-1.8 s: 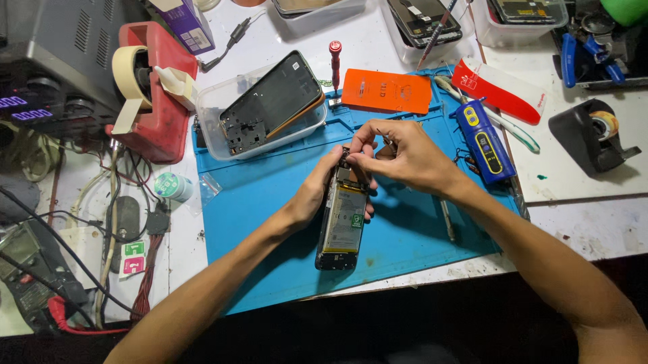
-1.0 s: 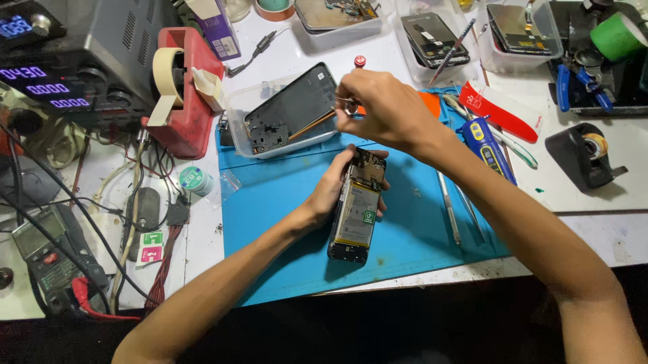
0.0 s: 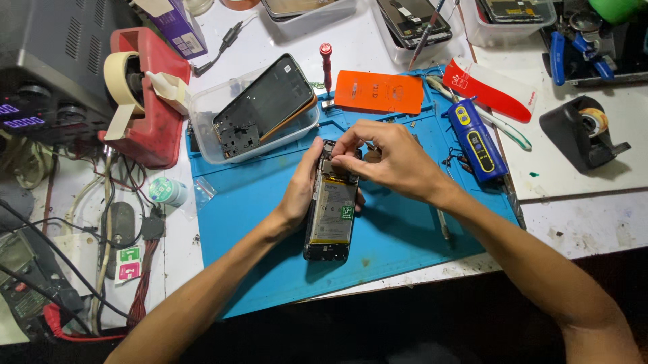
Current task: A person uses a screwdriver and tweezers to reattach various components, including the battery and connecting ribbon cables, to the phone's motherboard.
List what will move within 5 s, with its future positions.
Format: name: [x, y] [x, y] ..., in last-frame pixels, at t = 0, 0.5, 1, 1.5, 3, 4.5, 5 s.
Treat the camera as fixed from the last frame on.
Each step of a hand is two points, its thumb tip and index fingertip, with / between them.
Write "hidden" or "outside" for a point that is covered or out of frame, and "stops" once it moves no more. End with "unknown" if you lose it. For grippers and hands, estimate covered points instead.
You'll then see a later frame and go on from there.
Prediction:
silver precision screwdriver: [369, 151] [368, 144] [356, 153] hidden [357, 149] [368, 121] [361, 93]
left hand: [319, 148]/[360, 171] [324, 150]/[363, 167] [324, 147]/[358, 175] [321, 144]/[366, 149] [313, 141]/[361, 179] [310, 140]/[360, 157] [305, 138]/[357, 139]
right hand: [338, 162]/[334, 158] [340, 168]/[334, 165] [331, 168]/[335, 166] [285, 86]/[281, 81] [353, 153]/[350, 150] [335, 128]/[336, 126] [327, 97]/[313, 82]

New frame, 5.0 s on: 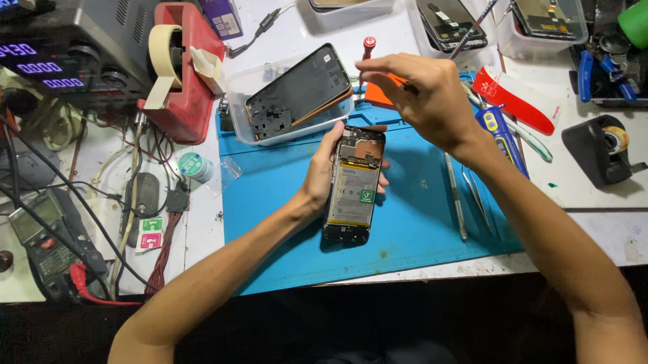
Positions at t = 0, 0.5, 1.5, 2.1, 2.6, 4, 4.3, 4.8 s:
silver precision screwdriver: [407, 87] [427, 128] [394, 121] stops
curved metal tweezers: [476, 197] [476, 197] [488, 198] [465, 149] [415, 123] [412, 127] [418, 131] [410, 141]
left hand: [340, 127]/[389, 134] [344, 129]/[391, 129] [375, 146]/[383, 157] [371, 148]/[383, 131] [374, 142]/[390, 138] [374, 148]/[390, 141] [373, 146]/[390, 143] [370, 141]/[386, 145]
right hand: [370, 89]/[360, 73] [398, 130]/[391, 128] [468, 167]/[482, 171] [454, 130]/[460, 130] [406, 131]/[397, 122] [397, 136]/[396, 133] [398, 141]/[394, 135] [394, 147]/[381, 135]

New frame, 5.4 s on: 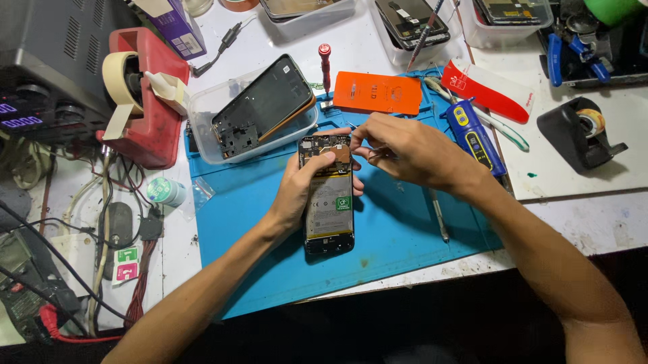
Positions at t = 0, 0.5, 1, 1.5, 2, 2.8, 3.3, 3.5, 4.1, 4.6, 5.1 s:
opened smartphone chassis: [328, 196] [324, 193] [322, 192] [321, 188] [316, 186] [307, 179] [314, 184] [314, 184] [323, 195] [326, 203] [327, 207]
copper-shielded motherboard: [328, 154] [324, 150] [319, 150] [318, 149] [308, 145] [297, 138] [305, 143] [305, 143] [320, 160] [333, 147] [308, 98]
yellow-edged phone battery: [329, 205] [326, 203] [324, 202] [323, 199] [319, 196] [311, 190] [317, 195] [316, 196] [323, 206] [326, 213] [325, 218]
curved metal tweezers: [377, 151] [384, 157] [352, 157] [366, 160] [357, 161] [337, 160] [337, 159] [347, 162] [356, 153] [376, 167] [325, 85]
left hand: [335, 158]/[353, 139] [332, 153]/[343, 157] [303, 142]/[339, 126] [294, 143]/[336, 123] [282, 136]/[325, 117] [266, 126]/[310, 111] [273, 129]/[320, 119] [268, 130]/[320, 119] [296, 143]/[340, 132] [296, 136]/[362, 153] [313, 139]/[362, 156]
right hand: [365, 156]/[357, 152] [366, 167]/[359, 156] [364, 161]/[356, 160] [363, 173]/[366, 169] [358, 172]/[358, 166] [347, 167]/[352, 169] [346, 166]/[351, 168] [347, 166]/[350, 170] [355, 168]/[345, 149] [362, 159]/[359, 152] [321, 94]/[343, 99]

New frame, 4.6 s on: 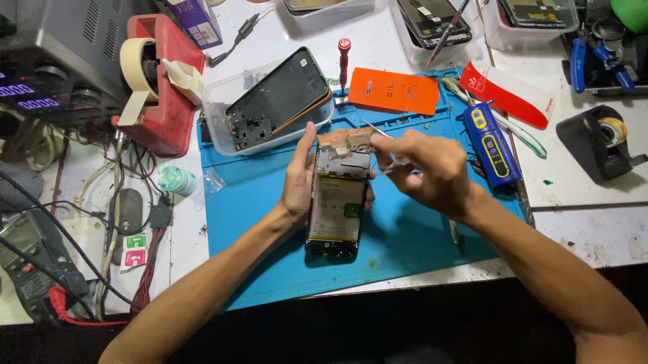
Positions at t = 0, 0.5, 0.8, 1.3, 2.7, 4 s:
opened smartphone chassis: [338, 199] [338, 203] [338, 204] [336, 192] [369, 135] [342, 174]
copper-shielded motherboard: [346, 143] [325, 91] [254, 112] stops
yellow-edged phone battery: [337, 209] [335, 214] [336, 214] [337, 203] [383, 125] [341, 154]
curved metal tweezers: [396, 164] [351, 78] [354, 71] [407, 101] [430, 141] [430, 141]
left hand: [311, 129]/[376, 150] [327, 133]/[375, 153] [328, 134]/[376, 153] [305, 132]/[357, 124] [296, 151]/[359, 136] [326, 160]/[343, 125]
right hand: [375, 156]/[373, 149] [338, 88]/[360, 94] [341, 81]/[341, 67] [386, 121]/[390, 115] [405, 97]/[410, 78] [342, 185]/[338, 173]

